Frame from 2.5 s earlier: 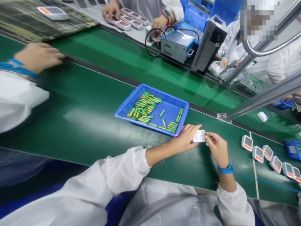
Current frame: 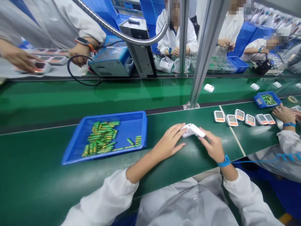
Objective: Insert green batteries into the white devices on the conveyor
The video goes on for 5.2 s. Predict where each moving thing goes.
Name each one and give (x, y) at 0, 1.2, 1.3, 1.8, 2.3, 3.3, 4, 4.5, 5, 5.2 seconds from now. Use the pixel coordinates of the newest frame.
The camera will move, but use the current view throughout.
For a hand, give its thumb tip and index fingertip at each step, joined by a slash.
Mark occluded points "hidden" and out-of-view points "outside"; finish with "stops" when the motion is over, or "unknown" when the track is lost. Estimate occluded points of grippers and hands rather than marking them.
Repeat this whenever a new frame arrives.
white device with orange-trimmed screen: (197, 131) (211, 115) stops
white device with orange-trimmed screen: (185, 131) (172, 135) (171, 135) (174, 137) (173, 136) (171, 134) stops
white device with orange-trimmed screen: (209, 88) (198, 89) (208, 90) (187, 134) stops
pair of green batteries: hidden hidden hidden hidden (141, 136) (173, 131) (174, 133) (172, 132) (174, 134) (175, 131)
left hand: (184, 143)/(188, 129) (170, 144)/(171, 128) (169, 143)/(171, 127) (172, 145)/(176, 132) (174, 142)/(178, 134) (171, 141)/(170, 126) (169, 142)/(169, 127) stops
right hand: (200, 137)/(197, 130) (198, 86)/(200, 85) (204, 90)/(207, 89) (189, 139)/(185, 130) (140, 134)/(138, 133) (174, 132)/(175, 131) (174, 133)/(176, 135) (174, 137)/(171, 139) (178, 135)/(172, 128) (178, 132)/(176, 130)

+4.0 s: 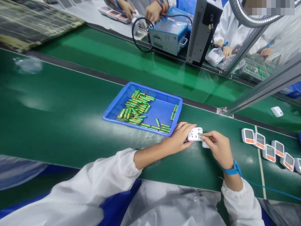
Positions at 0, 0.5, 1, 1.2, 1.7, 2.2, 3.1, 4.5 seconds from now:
white device with orange-trimmed screen: (195, 134) (194, 133) (195, 134) (195, 134) (195, 134) (196, 134) (201, 141) hidden
white device with orange-trimmed screen: (206, 144) (206, 144) (206, 144) (206, 144) (206, 144) (206, 144) hidden (188, 141)
white device with orange-trimmed screen: (277, 111) (277, 111) (277, 111) (277, 111) (277, 111) (277, 111) (277, 111) (252, 104)
pair of green batteries: (202, 136) (199, 133) (202, 138) (203, 135) (201, 134) (203, 133) (207, 142) hidden
left hand: (192, 141)/(198, 126) (191, 141)/(196, 126) (191, 141)/(195, 126) (191, 141)/(196, 127) (192, 141)/(197, 127) (193, 141)/(199, 127) (196, 147)/(204, 135) (184, 149)/(193, 143)
right hand: (203, 136)/(202, 138) (199, 139)/(195, 139) (205, 140)/(202, 130) (207, 137)/(204, 133) (206, 138)/(200, 133) (205, 133)/(205, 129) (201, 145)/(203, 133) (248, 104)/(248, 103)

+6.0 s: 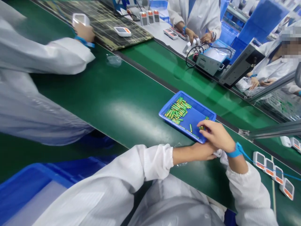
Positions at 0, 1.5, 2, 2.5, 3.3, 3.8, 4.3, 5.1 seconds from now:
white device with orange-trimmed screen: hidden (217, 148) (216, 148) (217, 149) (227, 156) (280, 180) (278, 163) (267, 163)
white device with orange-trimmed screen: (224, 159) (224, 159) (224, 159) (224, 159) (224, 159) (231, 163) (227, 159) (222, 156)
pair of green batteries: (201, 128) (219, 147) (225, 149) (220, 150) (227, 157) hidden hidden hidden
left hand: (216, 156)/(221, 146) (215, 154)/(218, 146) (214, 155)/(218, 149) (214, 156)/(218, 147) (220, 161)/(228, 154) (218, 174)/(230, 167) (218, 162)/(223, 160) (216, 159)/(222, 161)
right hand: (201, 131)/(197, 127) (218, 150)/(212, 149) (226, 151)/(225, 144) (222, 148)/(219, 147) (221, 156)/(221, 144) (279, 188)/(278, 177) (252, 135)/(251, 133) (274, 167)/(278, 166)

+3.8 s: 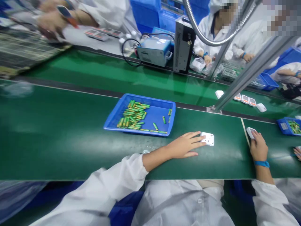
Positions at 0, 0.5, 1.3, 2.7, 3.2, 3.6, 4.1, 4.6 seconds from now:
white device with orange-trimmed screen: (252, 133) (243, 120) (240, 124) (264, 131) hidden hidden hidden hidden
white device with orange-trimmed screen: (207, 139) (203, 137) (198, 137) (193, 138) (193, 138) (196, 137) (197, 134) (195, 134)
white device with orange-trimmed screen: (219, 94) (219, 94) (219, 94) (200, 98) (205, 124) stops
white device with orange-trimmed screen: (262, 107) (262, 107) (262, 107) (234, 121) (213, 135) (215, 134) (217, 125) (218, 125)
left hand: (198, 155)/(206, 144) (195, 144)/(198, 140) (192, 142)/(198, 141) (193, 104)/(198, 96) (203, 129)/(203, 119) (196, 143)/(199, 129) (193, 139)/(200, 130) (193, 138)/(197, 130)
right hand: (253, 139)/(251, 131) (217, 107)/(218, 105) (246, 125)/(250, 123) (228, 124)/(229, 117) (255, 127)/(255, 124) (213, 143)/(214, 134) (216, 128)/(214, 121) (215, 126)/(220, 118)

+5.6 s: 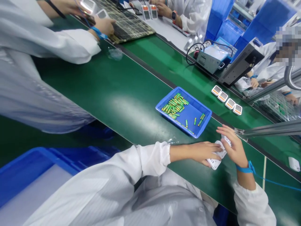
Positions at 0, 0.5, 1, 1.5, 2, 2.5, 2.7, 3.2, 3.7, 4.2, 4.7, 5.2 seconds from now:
white device with orange-trimmed screen: (214, 162) (212, 168) (209, 161) (209, 161) (209, 161) (209, 161) (209, 161) (209, 161) (209, 161) (209, 161) (210, 160) (211, 160)
white device with orange-trimmed screen: (220, 149) (216, 148) (212, 146) stops
green battery: hidden (188, 121) (217, 149) (219, 148) (217, 147) hidden hidden hidden hidden hidden hidden hidden
green battery: hidden hidden (194, 121) (194, 121) (194, 121) (203, 130) (207, 134) (218, 145) (216, 148) hidden hidden hidden
pair of green batteries: hidden hidden hidden hidden hidden hidden hidden hidden hidden hidden (176, 113) (220, 148)
left hand: (210, 166)/(220, 161) (209, 173)/(218, 162) (211, 152)/(216, 146) (212, 153)/(216, 146) (212, 154)/(216, 146) (210, 155)/(215, 144) (212, 154)/(218, 145) (211, 162)/(217, 145) (205, 167)/(215, 145) (211, 170)/(218, 150) (211, 165)/(218, 151) (208, 170)/(215, 146)
right hand: (221, 138)/(215, 132) (189, 124)/(186, 122) (217, 152)/(217, 152) (216, 160)/(217, 151) (214, 160)/(213, 149) (194, 121)/(194, 120) (195, 120)/(192, 120) (221, 141)/(220, 138) (217, 152)/(215, 145) (185, 122)/(183, 121) (176, 115)/(174, 115) (219, 151)/(217, 144)

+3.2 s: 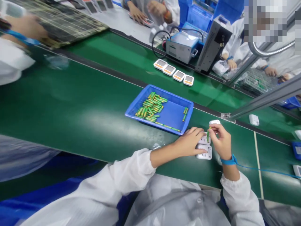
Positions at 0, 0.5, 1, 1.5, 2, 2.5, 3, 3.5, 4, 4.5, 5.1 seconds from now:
pair of green batteries: hidden hidden hidden (155, 114) (210, 138) (215, 153) (211, 154) (211, 152) (211, 153) (214, 153) (211, 154)
left hand: (205, 154)/(207, 136) (201, 161)/(206, 136) (207, 162)/(210, 140) (207, 157)/(211, 141) (204, 163)/(207, 136) (201, 160)/(207, 143) (202, 161)/(207, 144) (202, 161)/(207, 144) (202, 161)/(208, 144) (202, 160)/(207, 145) (202, 161)/(207, 147)
right hand: (210, 130)/(208, 127) (209, 143)/(206, 135) (166, 121)/(164, 121) (156, 117)/(154, 116) (210, 141)/(207, 135) (214, 154)/(211, 149) (212, 160)/(209, 158) (211, 160)/(207, 155) (213, 163)/(208, 155) (214, 158)/(212, 149) (211, 161)/(209, 150)

